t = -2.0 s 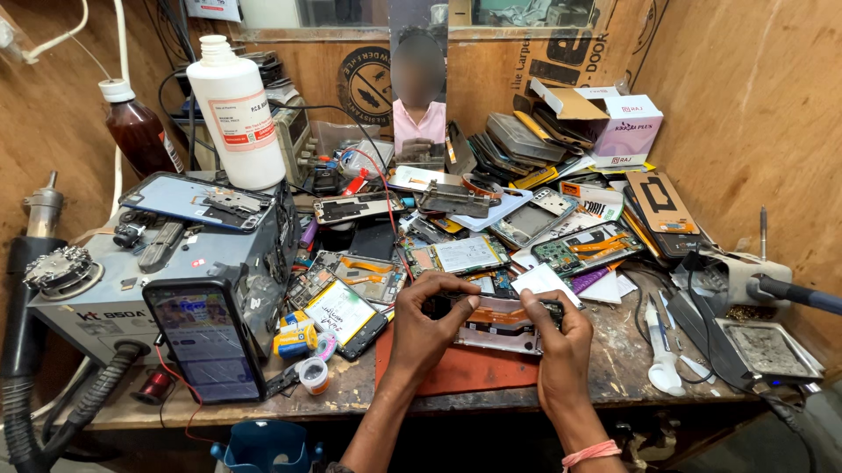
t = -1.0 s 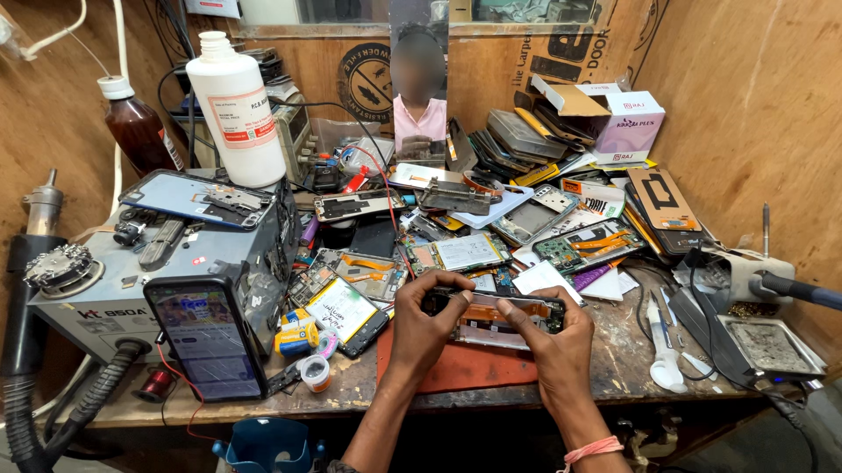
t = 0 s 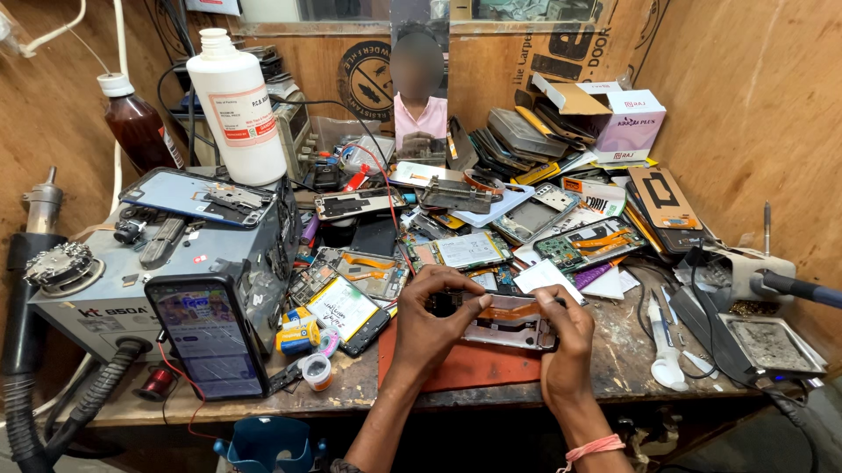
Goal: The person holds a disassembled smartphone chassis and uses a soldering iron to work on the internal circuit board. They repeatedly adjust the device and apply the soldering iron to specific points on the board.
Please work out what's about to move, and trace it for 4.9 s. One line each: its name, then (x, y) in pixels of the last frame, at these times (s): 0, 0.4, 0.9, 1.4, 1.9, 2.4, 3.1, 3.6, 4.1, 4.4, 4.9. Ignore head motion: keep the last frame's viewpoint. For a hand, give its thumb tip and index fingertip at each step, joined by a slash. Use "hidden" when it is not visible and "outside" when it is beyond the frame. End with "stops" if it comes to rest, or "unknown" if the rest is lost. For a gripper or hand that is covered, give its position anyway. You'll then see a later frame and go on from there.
left hand: (485, 302)/(479, 293) (488, 304)/(476, 291) (488, 300)/(476, 292) (489, 302)/(477, 293) (490, 306)/(488, 293) (498, 306)/(497, 296) (500, 301)/(497, 286) (503, 304)/(510, 278) (503, 306)/(509, 290) stops
right hand: (544, 295)/(532, 307) (541, 297)/(532, 307) (525, 304)/(523, 304) (514, 306)/(521, 305) (522, 298)/(519, 303) (534, 293)/(523, 301) (529, 292)/(520, 299) (546, 287)/(519, 290) (541, 288)/(514, 296) (536, 291)/(509, 297) (523, 301)/(507, 301)

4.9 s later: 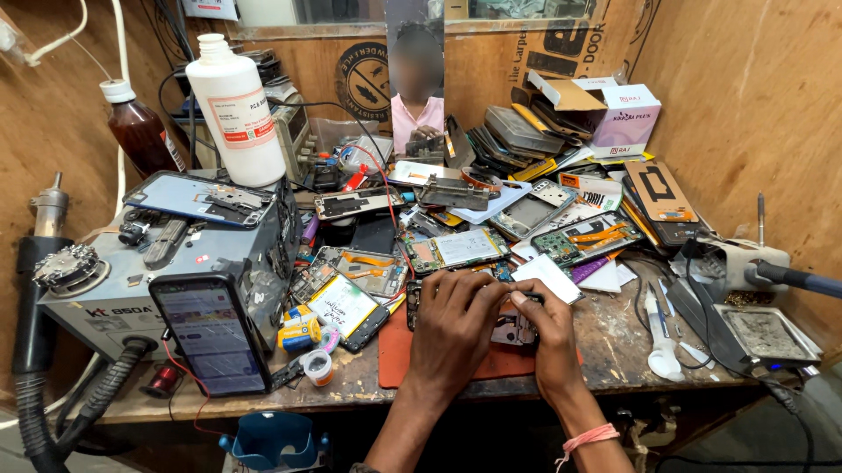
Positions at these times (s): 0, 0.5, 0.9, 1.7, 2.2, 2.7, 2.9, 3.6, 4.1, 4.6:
disassembled smartphone chassis with orange flex cables: (500, 315) (499, 318) (491, 318) (492, 313) (483, 305) stops
left hand: (502, 301)/(505, 284) (498, 299)/(496, 288) (486, 295)/(480, 280) (459, 284)/(453, 264) (463, 284)/(464, 277) (462, 285)/(456, 269) (463, 283)/(458, 273) (465, 284)/(459, 280) (468, 284)/(459, 278) (470, 280)/(459, 278)
right hand: (520, 297)/(504, 296) (516, 297)/(505, 296) (518, 296)/(508, 298) (537, 294)/(529, 295) (488, 299)/(484, 268) (491, 304)/(479, 276) (488, 302)/(480, 278) (490, 302)/(482, 278) (490, 304)/(482, 278) (489, 302)/(490, 280)

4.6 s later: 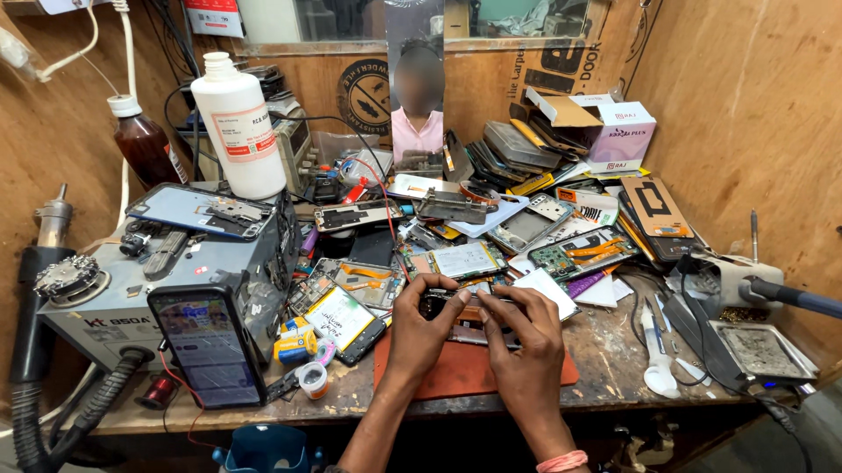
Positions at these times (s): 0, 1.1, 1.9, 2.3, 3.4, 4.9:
disassembled smartphone chassis with orange flex cables: (476, 315) (483, 320) stops
left hand: (465, 294)/(454, 292) (471, 300)/(461, 297) (472, 299)/(459, 295) (469, 298)/(457, 295) (467, 309)/(492, 295) (477, 308)/(473, 297)
right hand: (484, 316)/(484, 294) (496, 301)/(515, 289) (509, 304)/(516, 290) (514, 306)/(516, 286) (522, 306)/(516, 298) (511, 309)/(514, 300)

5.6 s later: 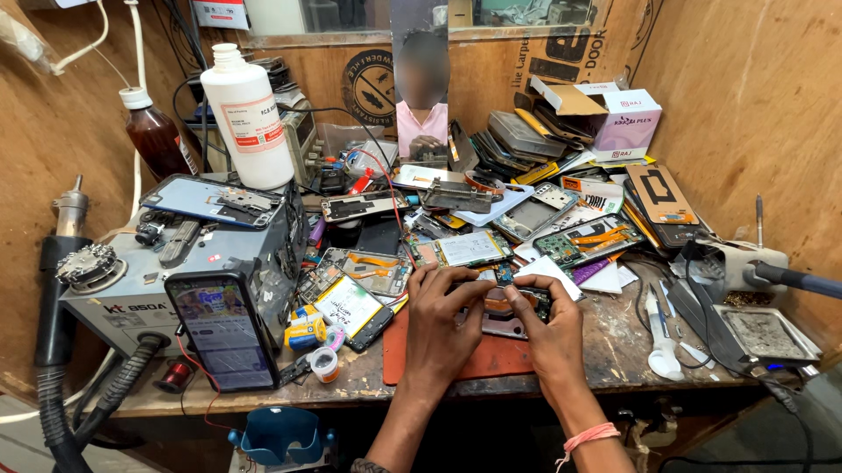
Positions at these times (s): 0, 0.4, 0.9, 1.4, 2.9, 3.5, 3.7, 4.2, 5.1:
left hand: (480, 296)/(491, 283) (481, 299)/(492, 284) (484, 290)/(489, 275) (485, 290)/(479, 277) (475, 294)/(474, 287) (469, 292)/(461, 272) (462, 283)/(452, 263) (473, 292)/(467, 281) (464, 283)/(465, 278)

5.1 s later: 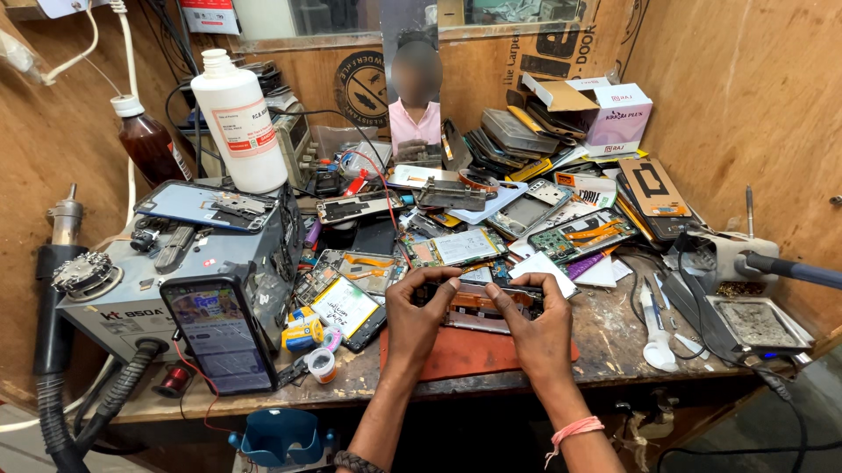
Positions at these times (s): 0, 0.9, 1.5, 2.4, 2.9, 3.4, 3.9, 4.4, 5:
right hand: (490, 291)/(512, 288) (489, 291)/(512, 289) (490, 291)/(513, 290) (490, 289)/(513, 287) (491, 289)/(512, 287) (491, 290)/(512, 290) (496, 291)/(511, 288) (521, 286)/(515, 281) (524, 290)/(515, 282)

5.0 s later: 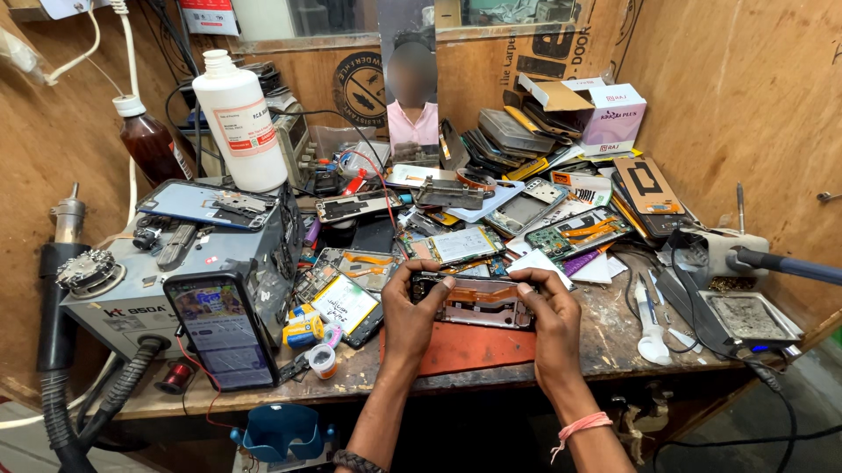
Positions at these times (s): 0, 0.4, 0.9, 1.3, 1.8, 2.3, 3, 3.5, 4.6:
right hand: (521, 287)/(512, 279) (511, 289)/(518, 274) (512, 290)/(516, 281) (514, 287)/(518, 281) (514, 285)/(517, 281) (515, 284)/(519, 281) (514, 284)/(531, 286) (519, 285)/(529, 268) (530, 279)/(517, 266)

